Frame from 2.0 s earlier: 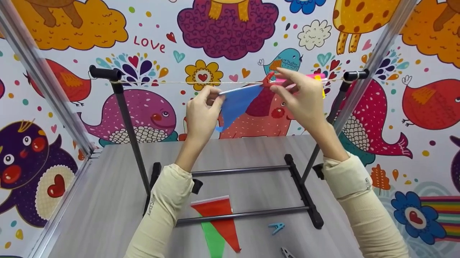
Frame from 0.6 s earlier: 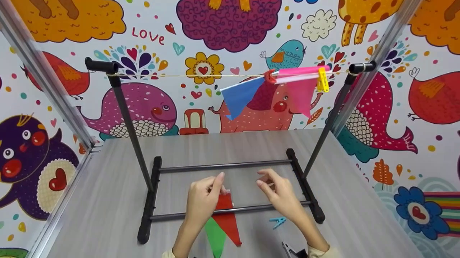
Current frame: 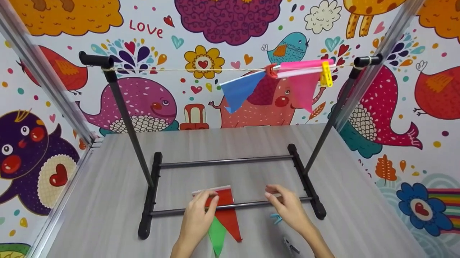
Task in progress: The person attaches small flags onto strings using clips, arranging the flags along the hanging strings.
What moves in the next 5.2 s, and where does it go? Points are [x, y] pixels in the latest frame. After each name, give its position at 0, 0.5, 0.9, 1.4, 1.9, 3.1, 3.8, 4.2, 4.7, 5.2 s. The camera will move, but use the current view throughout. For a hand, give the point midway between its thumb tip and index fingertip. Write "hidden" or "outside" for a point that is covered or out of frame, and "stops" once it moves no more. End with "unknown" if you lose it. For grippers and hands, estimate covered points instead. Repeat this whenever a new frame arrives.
red triangular flag: [224, 208] [224, 208] [224, 208] [224, 208] [224, 208] [224, 208] [224, 208] [215, 206] stops
green triangular flag: [217, 232] [217, 232] [217, 232] [217, 232] [217, 232] [217, 232] [217, 232] [206, 219] [202, 219] [211, 222]
light blue clip: [276, 218] [276, 218] [276, 218] [276, 218] [276, 218] [275, 219] [276, 218] [276, 221] [278, 221] [279, 227]
left hand: [218, 199] [219, 212] [222, 223] [222, 232] [223, 233] [223, 234] [222, 234] [218, 234] [216, 231] [225, 236]
right hand: [265, 194] [272, 205] [274, 212] [278, 223] [279, 223] [272, 225] [270, 223] [272, 218] [279, 218] [283, 229]

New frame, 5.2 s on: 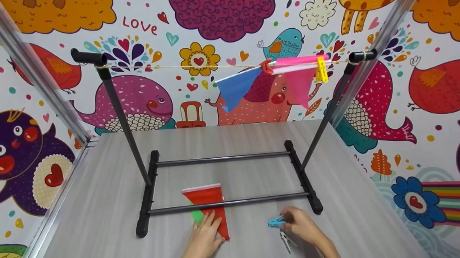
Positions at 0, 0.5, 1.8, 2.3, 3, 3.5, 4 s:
red triangular flag: [210, 204] [212, 205] [215, 206] [210, 191] [206, 176] [192, 173] [183, 154]
light blue clip: [276, 222] [275, 222] [274, 210] [273, 206] [278, 194] [279, 178] [285, 158]
left hand: [223, 232] [223, 229] [187, 196] [186, 183] [183, 172] [169, 162] [151, 147]
right hand: [280, 224] [279, 224] [277, 214] [277, 210] [281, 200] [285, 182] [293, 162]

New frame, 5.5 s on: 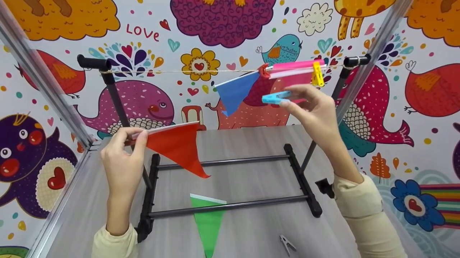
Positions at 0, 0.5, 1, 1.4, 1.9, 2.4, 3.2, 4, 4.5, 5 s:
red triangular flag: [180, 145] [183, 146] [184, 149] [183, 150] [182, 151] [180, 152] [181, 144] [186, 114] [190, 107] [194, 101]
light blue clip: [275, 98] [253, 65] [226, 57] [222, 58] [222, 61] [219, 66] [220, 69] [221, 71] stops
blue triangular flag: [235, 92] [235, 92] [241, 96] [241, 99] [237, 100] stops
left hand: [145, 134] [148, 136] [152, 139] [151, 140] [149, 142] [147, 143] [150, 132] [154, 103] [156, 95] [160, 89]
right hand: [284, 99] [260, 65] [232, 56] [225, 58] [224, 61] [224, 63] [226, 64] [225, 66] stops

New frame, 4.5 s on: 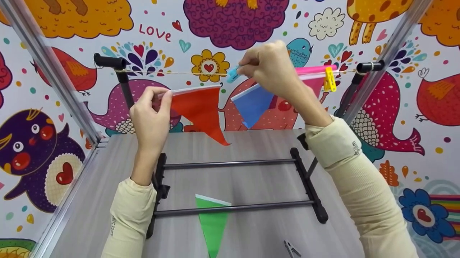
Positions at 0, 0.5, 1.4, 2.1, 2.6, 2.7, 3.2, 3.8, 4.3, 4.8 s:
red triangular flag: [201, 108] [206, 102] [213, 98] [213, 97] [214, 93] [214, 85] stops
left hand: [168, 95] [172, 89] [184, 82] [181, 82] [171, 93] [169, 98] [169, 132] [204, 188] [211, 203] [220, 221]
right hand: [238, 69] [237, 71] [236, 71] [231, 68] [242, 73] [246, 80] [261, 122] [272, 157] [275, 176] [277, 191]

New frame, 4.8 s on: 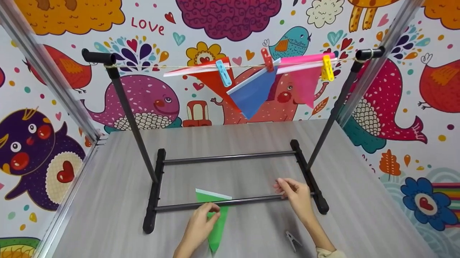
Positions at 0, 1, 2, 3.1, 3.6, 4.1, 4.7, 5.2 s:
green triangular flag: [217, 211] [216, 208] [217, 213] [222, 221] [221, 219] [226, 221] [230, 225] [233, 218]
gray clip: [293, 240] [293, 240] [291, 240] [286, 234] [283, 231] [268, 213] [263, 204] [265, 204]
left hand: [220, 214] [220, 232] [222, 234] [217, 231] [215, 223] [219, 223] [220, 223] [219, 215]
right hand: [277, 184] [283, 210] [287, 236] [286, 235] [286, 241] [272, 215] [266, 207] [267, 204]

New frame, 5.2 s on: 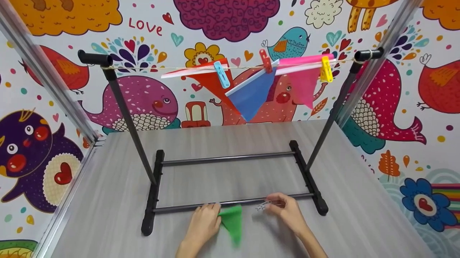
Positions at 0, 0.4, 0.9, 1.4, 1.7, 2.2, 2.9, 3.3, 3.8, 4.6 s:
green triangular flag: [231, 221] [230, 194] [234, 197] [231, 196] [230, 199] [217, 188] [213, 184] [213, 185] [208, 182] [190, 166]
gray clip: [263, 206] [262, 204] [263, 202] [267, 195] [270, 192] [273, 185] [277, 177] [278, 176] [281, 174] [282, 162]
left hand: [218, 217] [219, 205] [219, 206] [221, 185] [218, 186] [203, 176] [197, 177] [197, 177] [192, 176] [171, 165]
right hand: [266, 205] [266, 203] [268, 200] [271, 198] [273, 196] [278, 188] [281, 183] [282, 181] [286, 177] [289, 165]

